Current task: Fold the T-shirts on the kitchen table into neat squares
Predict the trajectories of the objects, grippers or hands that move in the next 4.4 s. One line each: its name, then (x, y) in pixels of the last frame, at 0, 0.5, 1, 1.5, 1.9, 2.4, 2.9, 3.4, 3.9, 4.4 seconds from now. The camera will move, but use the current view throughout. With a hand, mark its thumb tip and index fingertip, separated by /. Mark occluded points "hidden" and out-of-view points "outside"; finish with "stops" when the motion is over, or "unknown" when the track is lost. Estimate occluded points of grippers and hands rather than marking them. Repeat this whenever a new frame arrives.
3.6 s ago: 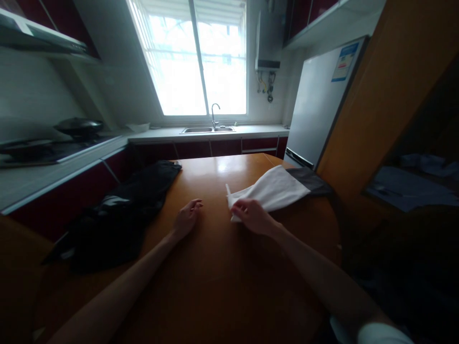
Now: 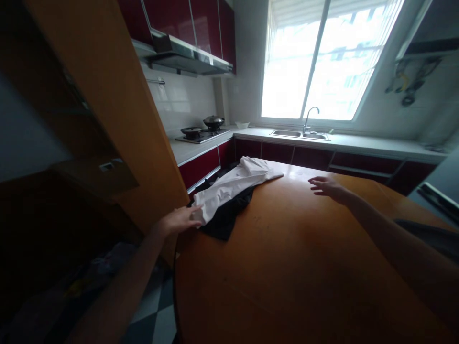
white T-shirt: (231, 183) (233, 189) (244, 185) (255, 197) stops
dark grey T-shirt with black lettering: (430, 239) (430, 239) outside outside (370, 332) (365, 325) (374, 300) (329, 218) (309, 234) (295, 245)
left hand: (205, 218)/(204, 204) (239, 206)/(237, 200) (238, 198)/(238, 186) (276, 217)/(280, 209) (294, 260)/(301, 246) (296, 261)/(300, 256) (309, 240)/(309, 232) (318, 183)/(323, 182) (312, 278)/(317, 240) (303, 323)/(327, 330)
right hand: (311, 182)/(309, 182) (329, 215)/(326, 214) (438, 255)/(442, 253) (368, 262)/(370, 264) (348, 260)/(343, 244) (369, 253)/(359, 249) (420, 249)/(412, 240) (435, 253)/(431, 246) (349, 295)/(339, 278) (309, 235)/(310, 221)

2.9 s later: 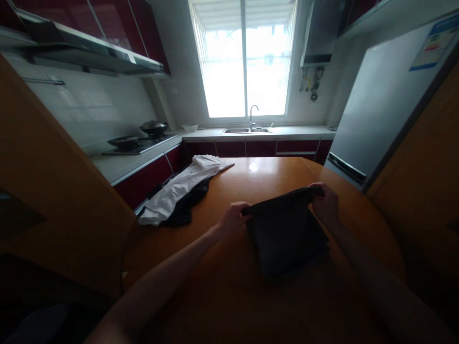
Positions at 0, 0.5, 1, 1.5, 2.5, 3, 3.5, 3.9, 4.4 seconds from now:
dark grey T-shirt with black lettering: (285, 232) (254, 188) (243, 205) (241, 219) (203, 148) (186, 185) stops
left hand: (252, 213)/(252, 207) (247, 165)/(250, 163) (252, 237)/(255, 209) (250, 273)/(265, 268) (139, 161)/(135, 153) (211, 212)/(214, 201) (256, 208)/(252, 196) unknown
right hand: (311, 192)/(308, 188) (315, 191)/(315, 187) (274, 237)/(269, 229) (252, 209)/(253, 198) (252, 119)/(251, 120) (250, 181)/(250, 178) (262, 211)/(267, 198) (263, 213)/(267, 202) (264, 214)/(267, 203)

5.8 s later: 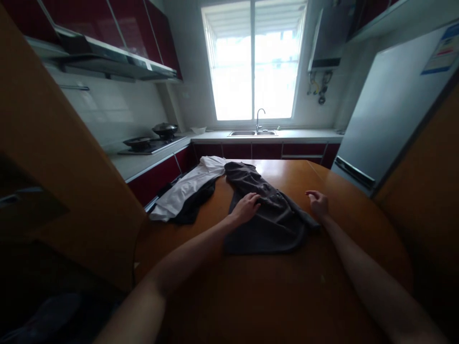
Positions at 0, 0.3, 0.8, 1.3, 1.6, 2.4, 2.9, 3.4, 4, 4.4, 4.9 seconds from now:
dark grey T-shirt with black lettering: (267, 210) (263, 212) (265, 211) (274, 194) (277, 194) (286, 191) (291, 201) (294, 201) (295, 199) (315, 206) (316, 203)
left hand: (260, 205)/(262, 198) (250, 212)/(250, 203) (261, 218)/(255, 216) (232, 197)/(231, 187) (226, 198)/(227, 193) (234, 202)/(240, 196) (256, 224)/(261, 222) (245, 204)/(249, 200) (253, 215)/(261, 212) (273, 215)/(274, 208) (285, 197)/(286, 199)
right hand: (309, 196)/(306, 194) (285, 205)/(284, 201) (284, 221)/(281, 215) (301, 199)/(301, 197) (280, 215)/(284, 213) (283, 205)/(287, 198) (301, 198)/(302, 196) (319, 192)/(315, 191) (312, 218)/(309, 216) (351, 196)/(348, 203) (351, 197)/(348, 208)

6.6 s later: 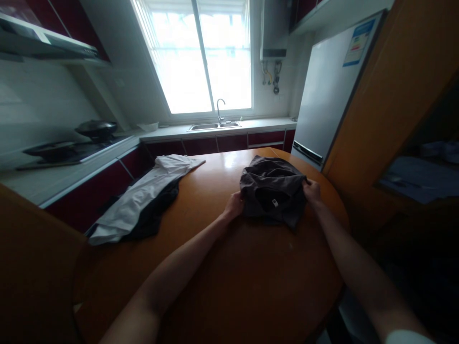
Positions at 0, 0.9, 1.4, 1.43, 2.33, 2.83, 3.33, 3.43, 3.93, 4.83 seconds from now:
dark grey T-shirt with black lettering: (273, 187) (254, 198) (250, 204) (251, 203) (251, 216) (244, 208) (239, 198) (238, 195) (238, 193) (240, 202)
left hand: (246, 197)/(248, 198) (198, 192)/(199, 186) (190, 212)/(191, 214) (189, 211)/(190, 214) (223, 178)/(220, 177) (212, 156)/(211, 152) (207, 173)/(207, 166) (203, 182)/(206, 177) (200, 243)/(208, 237) (153, 228)/(147, 226)
right hand: (299, 176)/(298, 183) (310, 233)/(295, 222) (306, 215)/(301, 207) (308, 216)/(303, 209) unknown

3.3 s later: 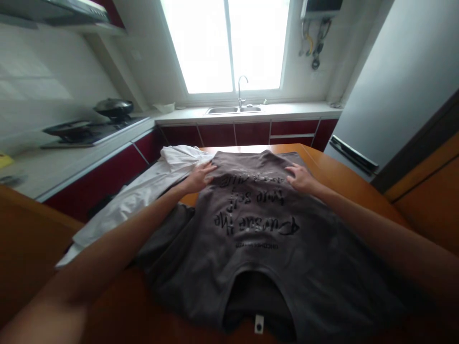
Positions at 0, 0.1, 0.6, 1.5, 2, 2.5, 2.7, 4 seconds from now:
dark grey T-shirt with black lettering: (255, 215) (256, 216) (256, 226) (258, 231) (251, 239) (253, 247) (253, 247) (256, 241)
left hand: (217, 179)/(217, 169) (208, 197)/(213, 187) (192, 313)/(205, 300) (135, 262)/(131, 252) (76, 288)/(88, 258) (191, 304)/(207, 274) (211, 330)/(224, 289) (216, 169)/(212, 163)
right hand: (286, 179)/(283, 171) (289, 194)/(283, 186) outside/(301, 337) (322, 331)/(310, 325) (271, 271)/(264, 274) (296, 276)/(274, 262) (308, 314)/(296, 277) (289, 166)/(294, 162)

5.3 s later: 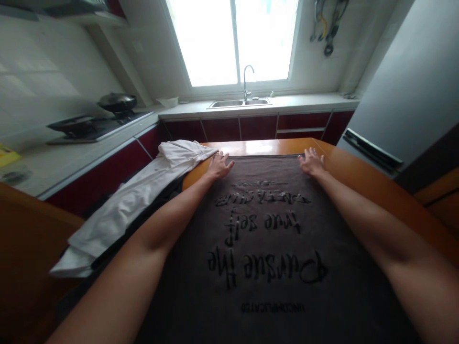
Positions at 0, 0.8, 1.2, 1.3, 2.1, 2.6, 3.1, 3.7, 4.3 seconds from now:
dark grey T-shirt with black lettering: (264, 244) (269, 264) stops
left hand: (234, 163)/(228, 155) outside/(270, 301) outside/(280, 323) outside/(280, 328) outside/(259, 296) (245, 321)/(241, 273) (243, 319)/(241, 273) (243, 317)/(242, 271) (236, 311)/(234, 267)
right hand: (298, 157)/(304, 151) (297, 342)/(284, 290) (305, 338)/(293, 286) (305, 338)/(292, 288) (275, 269)/(271, 242) (273, 273)/(271, 246) (273, 272)/(272, 245) (270, 275)/(269, 245) (270, 276)/(270, 248)

